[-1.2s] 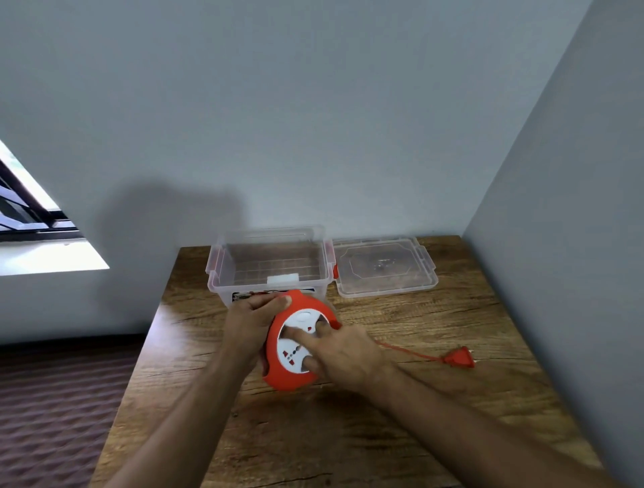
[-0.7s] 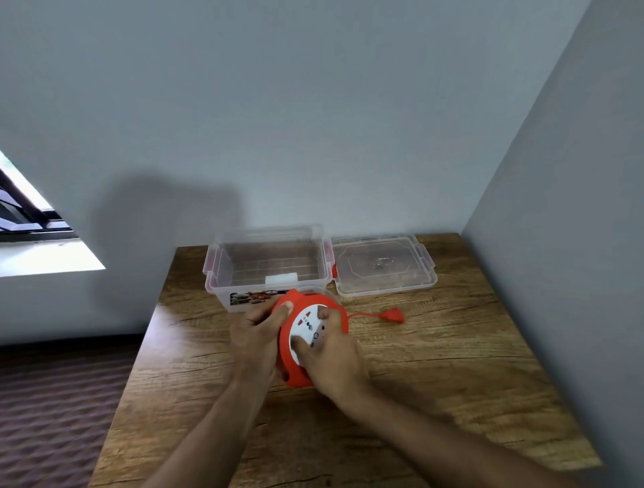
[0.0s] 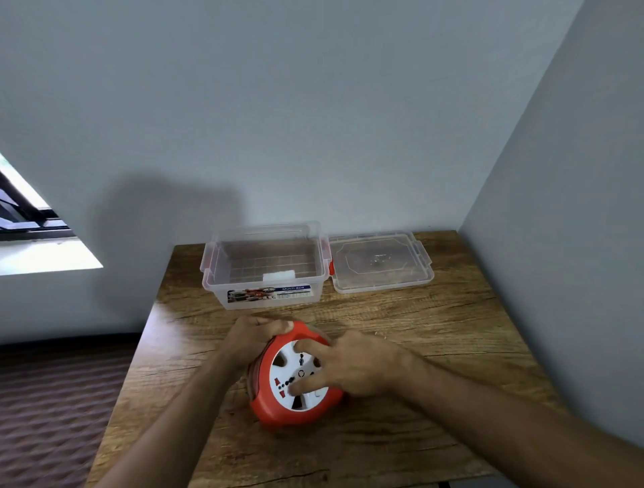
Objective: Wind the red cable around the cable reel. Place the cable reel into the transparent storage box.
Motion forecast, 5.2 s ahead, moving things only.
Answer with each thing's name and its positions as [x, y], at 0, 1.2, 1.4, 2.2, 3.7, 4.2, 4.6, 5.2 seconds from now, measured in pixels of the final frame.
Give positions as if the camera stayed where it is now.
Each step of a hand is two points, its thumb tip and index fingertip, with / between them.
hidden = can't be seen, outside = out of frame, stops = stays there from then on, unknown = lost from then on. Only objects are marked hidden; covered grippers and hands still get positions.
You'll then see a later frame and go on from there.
red and white cable reel: [296, 374] [313, 365] [345, 368] [352, 372] [361, 380] [310, 273] [274, 275] [278, 296]
transparent storage box: [267, 267] [267, 267] [267, 267] [266, 265] [281, 302] stops
left hand: [290, 326]/[290, 337] [299, 322]/[301, 332] [313, 349]/[317, 340] [263, 286]/[256, 269] [338, 372]/[331, 366] [273, 245]/[277, 254] [248, 253]/[246, 250] [262, 275]/[254, 262]
right hand: [327, 383]/[286, 381] [337, 382]/[299, 370] [362, 368]/[331, 360] [297, 277]/[294, 260] [347, 345]/[359, 341] [307, 231]/[329, 247] [279, 249]/[291, 245] [288, 282]/[300, 284]

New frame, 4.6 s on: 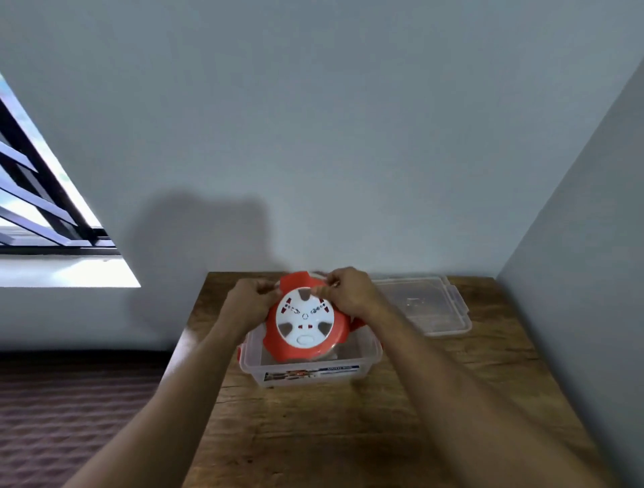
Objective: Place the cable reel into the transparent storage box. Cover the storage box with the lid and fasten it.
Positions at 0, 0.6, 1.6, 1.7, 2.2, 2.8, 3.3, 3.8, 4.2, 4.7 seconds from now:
red and white cable reel: [306, 318] [308, 339] stops
transparent storage box: [310, 349] [310, 349] [318, 338] [318, 339] [323, 341] [320, 346] [320, 346] [322, 342] stops
transparent box lid: [418, 305] [418, 305] [418, 305] [415, 297] [378, 240] [303, 352] [315, 347] [318, 337] [319, 334] [316, 327]
left hand: [281, 291]/[279, 287] [292, 313]/[284, 298] [274, 320]/[277, 309] [274, 321]/[276, 307] [262, 304]/[268, 295] [273, 317]/[254, 297] [266, 311]/[250, 302] [263, 319]/[263, 327] [259, 323]/[256, 329] [260, 311]/[262, 330]
right hand: [312, 289]/[323, 285] [317, 322]/[329, 325] [380, 338]/[379, 329] [386, 334]/[389, 328] [409, 264]/[422, 269] [379, 332]/[392, 324] [372, 332]/[385, 330] [379, 339]/[380, 336] [377, 340]/[379, 337] [377, 330]/[391, 328]

